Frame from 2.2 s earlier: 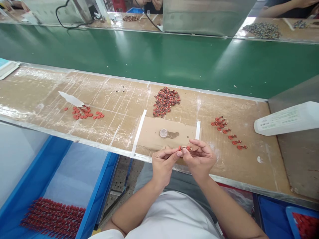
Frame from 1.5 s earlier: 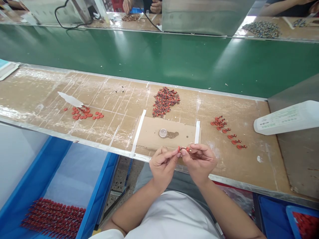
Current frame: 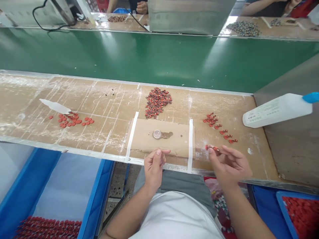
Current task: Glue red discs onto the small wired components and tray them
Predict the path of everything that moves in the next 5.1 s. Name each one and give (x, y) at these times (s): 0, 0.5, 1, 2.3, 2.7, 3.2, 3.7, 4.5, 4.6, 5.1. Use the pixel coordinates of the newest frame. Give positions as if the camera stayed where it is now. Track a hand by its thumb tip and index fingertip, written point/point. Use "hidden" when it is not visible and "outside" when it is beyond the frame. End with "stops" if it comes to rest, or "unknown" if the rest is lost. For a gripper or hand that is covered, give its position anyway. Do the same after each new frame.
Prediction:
small component with red disc base: (211, 148) (237, 145) (235, 145) stops
red disc: hidden hidden (165, 157) (167, 154) (153, 149) (148, 146) (148, 145) stops
small red and black component: hidden hidden hidden hidden hidden (172, 99) (179, 106) (177, 110) (177, 110) (177, 113)
left hand: (160, 151)/(169, 152) (159, 147)/(167, 152) (160, 145)/(170, 145) (167, 155)/(168, 149) (152, 150)/(151, 144) (147, 149)/(146, 143) (148, 148)/(147, 142) stops
right hand: (208, 151)/(220, 146) (236, 147)/(245, 143) unknown

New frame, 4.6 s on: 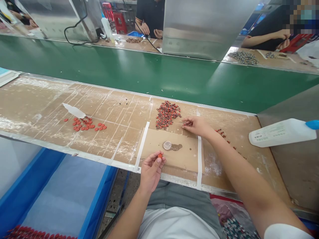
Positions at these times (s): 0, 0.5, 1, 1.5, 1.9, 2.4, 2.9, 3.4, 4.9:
red disc: (160, 156) (160, 155) (160, 156) (160, 155) (159, 155) (159, 155) (159, 155) (165, 157) (169, 160)
small red and black component: (186, 123) (186, 127) (186, 130) (176, 138) (171, 141) (170, 142) (171, 141) (175, 156) (175, 160)
left hand: (160, 159)/(159, 153) (160, 158)/(159, 152) (159, 158)/(158, 152) (160, 158)/(158, 151) (159, 158)/(158, 152) (159, 158)/(158, 152) (159, 158)/(158, 152) (165, 160)/(165, 154) (171, 165)/(168, 158)
right hand: (184, 127)/(181, 124) (182, 128)/(180, 127) (182, 132)/(181, 128) (175, 140)/(174, 135) (171, 143)/(169, 140) (171, 144)/(167, 142) (172, 142)/(172, 138) (176, 161)/(178, 155) (175, 164)/(177, 159)

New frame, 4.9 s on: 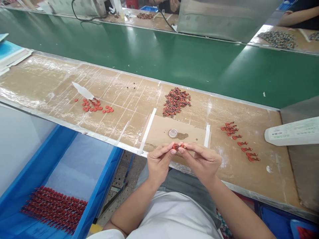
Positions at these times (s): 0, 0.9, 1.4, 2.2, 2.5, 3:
red disc: (175, 146) (177, 148) (180, 150) (181, 151) (183, 151) (184, 149)
small red and black component: (181, 146) (185, 148) (187, 151) (189, 152) (191, 153) (191, 150)
left hand: (176, 151)/(174, 144) (178, 153)/(177, 151) (179, 155)/(179, 153) (181, 157)/(182, 152) stops
right hand: (180, 151)/(183, 145) (182, 154)/(187, 147) (183, 154)/(189, 150) (184, 155)/(191, 151) (185, 154)/(191, 151) (187, 153)/(193, 149)

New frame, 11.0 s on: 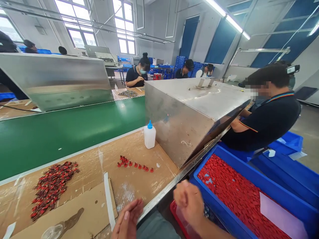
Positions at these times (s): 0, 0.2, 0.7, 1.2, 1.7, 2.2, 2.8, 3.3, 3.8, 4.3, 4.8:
left hand: (128, 212)/(134, 204) (126, 204)/(137, 194) (61, 234)/(77, 213) outside/(55, 225) outside/(50, 235) outside/(53, 234) outside/(67, 219) outside/(70, 217) outside unknown
right hand: (187, 182)/(187, 202) (119, 227)/(123, 233) outside outside outside outside outside/(59, 238) outside (59, 238)/(55, 225) outside outside

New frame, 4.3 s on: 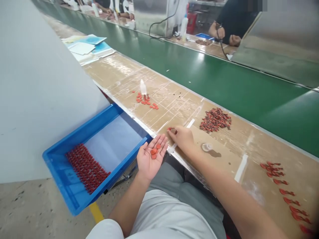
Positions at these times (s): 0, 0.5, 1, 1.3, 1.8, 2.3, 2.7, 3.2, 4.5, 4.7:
handful of red discs: (155, 152) (144, 151) (151, 153) (157, 155) (156, 152) (149, 154) (148, 155) (157, 151) (190, 160) (189, 160)
red disc: (170, 129) (158, 109) (159, 105) stops
red disc: hidden hidden hidden hidden (172, 132) (164, 113) (159, 108) stops
red disc: hidden hidden hidden hidden (162, 147) (154, 149) (153, 150) (162, 145) (197, 154) (199, 154)
left hand: (150, 142)/(158, 134) (142, 145)/(149, 132) (150, 146)/(160, 133) (154, 142)/(168, 135) (152, 140)/(166, 134) (147, 145)/(156, 140) (147, 145)/(156, 141) (153, 139)/(164, 133) (192, 153)/(197, 150) (193, 154)/(199, 151)
right hand: (169, 131)/(170, 129) (158, 110)/(159, 109) (158, 149)/(153, 141) (162, 154)/(158, 148) (171, 135)/(174, 129) (160, 114)/(163, 113) (156, 109)/(160, 106) (166, 139)/(162, 134) unknown

